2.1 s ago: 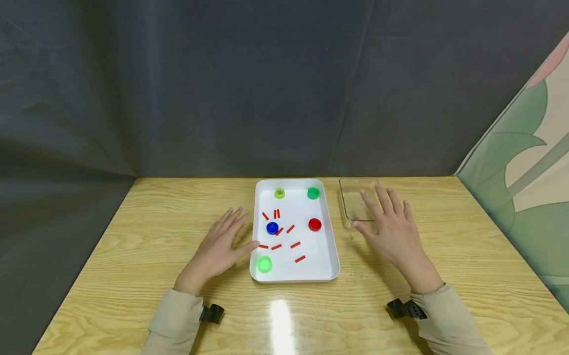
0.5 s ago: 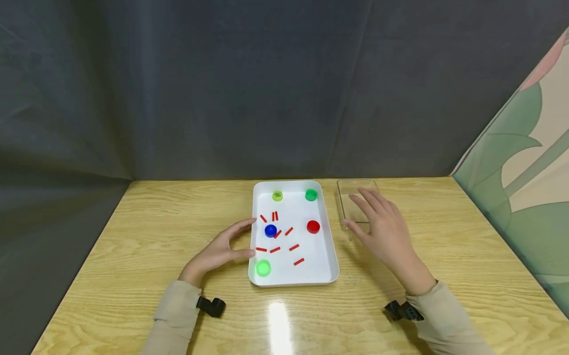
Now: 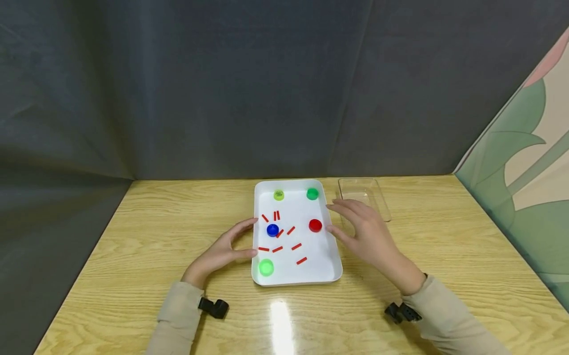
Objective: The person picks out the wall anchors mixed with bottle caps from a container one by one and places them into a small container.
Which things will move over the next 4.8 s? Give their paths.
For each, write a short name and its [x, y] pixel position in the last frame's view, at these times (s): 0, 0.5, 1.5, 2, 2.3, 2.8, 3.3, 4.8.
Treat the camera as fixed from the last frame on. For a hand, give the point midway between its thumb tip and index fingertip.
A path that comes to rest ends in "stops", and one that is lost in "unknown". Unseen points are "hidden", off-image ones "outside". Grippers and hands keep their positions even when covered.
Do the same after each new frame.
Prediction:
red wall anchor: [301, 260] [301, 260] [301, 260] [300, 262] [299, 261] [298, 257] [302, 250] [336, 223]
right hand: [334, 219] [319, 239] [306, 263] [307, 266] [306, 264] [304, 261] [310, 253] [344, 227]

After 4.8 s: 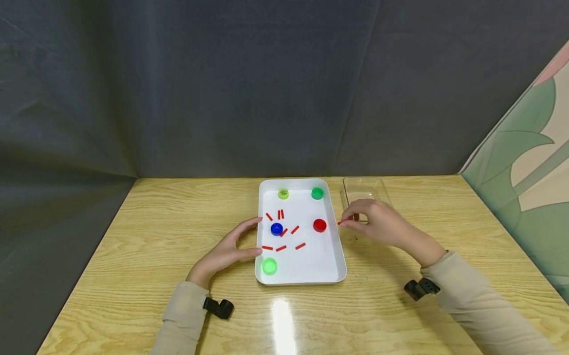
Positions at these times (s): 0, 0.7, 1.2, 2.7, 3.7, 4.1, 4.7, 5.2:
red wall anchor: [340, 223] [353, 214] [356, 207] [353, 199] [354, 211] stops
right hand: [349, 227] [361, 218] [364, 211] [361, 201] [357, 204] [349, 211] [330, 224] [313, 235]

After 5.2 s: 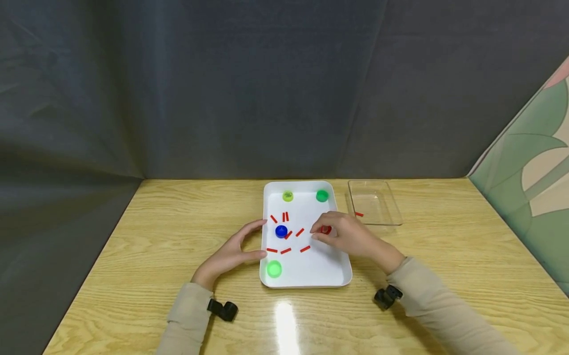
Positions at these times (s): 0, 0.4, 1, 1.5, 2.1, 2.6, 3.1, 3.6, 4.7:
red wall anchor: [305, 248] [305, 248] [305, 248] [305, 252] [302, 248] [304, 245] [312, 239] [325, 233] [352, 220]
right hand: [318, 238] [312, 245] [310, 252] [312, 255] [310, 251] [312, 247] [321, 243] [332, 236] [360, 223]

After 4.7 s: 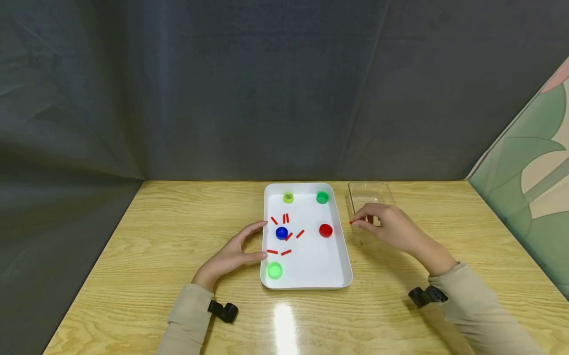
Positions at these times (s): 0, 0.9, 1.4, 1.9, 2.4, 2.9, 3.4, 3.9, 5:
red wall anchor: [352, 222] [367, 216] [366, 219] [363, 224] stops
right hand: [360, 225] [375, 218] [374, 221] [373, 219] [361, 220] [342, 225] [324, 231] [314, 232] [306, 236]

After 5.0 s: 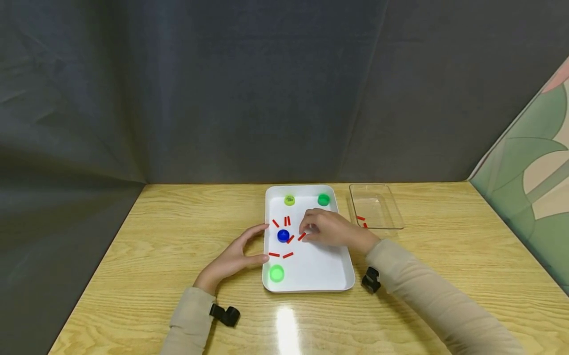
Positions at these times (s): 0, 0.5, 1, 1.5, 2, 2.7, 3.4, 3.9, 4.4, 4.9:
red wall anchor: [301, 237] [301, 237] [301, 235] [303, 233] [307, 230] [329, 223] [355, 215] [360, 211] [359, 206] [357, 203]
right hand: [308, 238] [307, 238] [308, 236] [311, 234] [316, 231] [338, 225] [365, 218] [369, 214] [368, 208] [366, 204]

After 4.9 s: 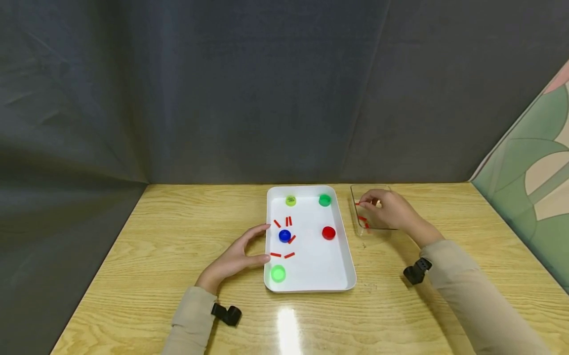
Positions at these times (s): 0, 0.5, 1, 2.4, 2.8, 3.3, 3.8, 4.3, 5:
red wall anchor: [358, 203] [360, 206] [372, 215] stops
right hand: [367, 205] [366, 202] [365, 200] [327, 214] [315, 223] [306, 232] [304, 239] [299, 240] [300, 242]

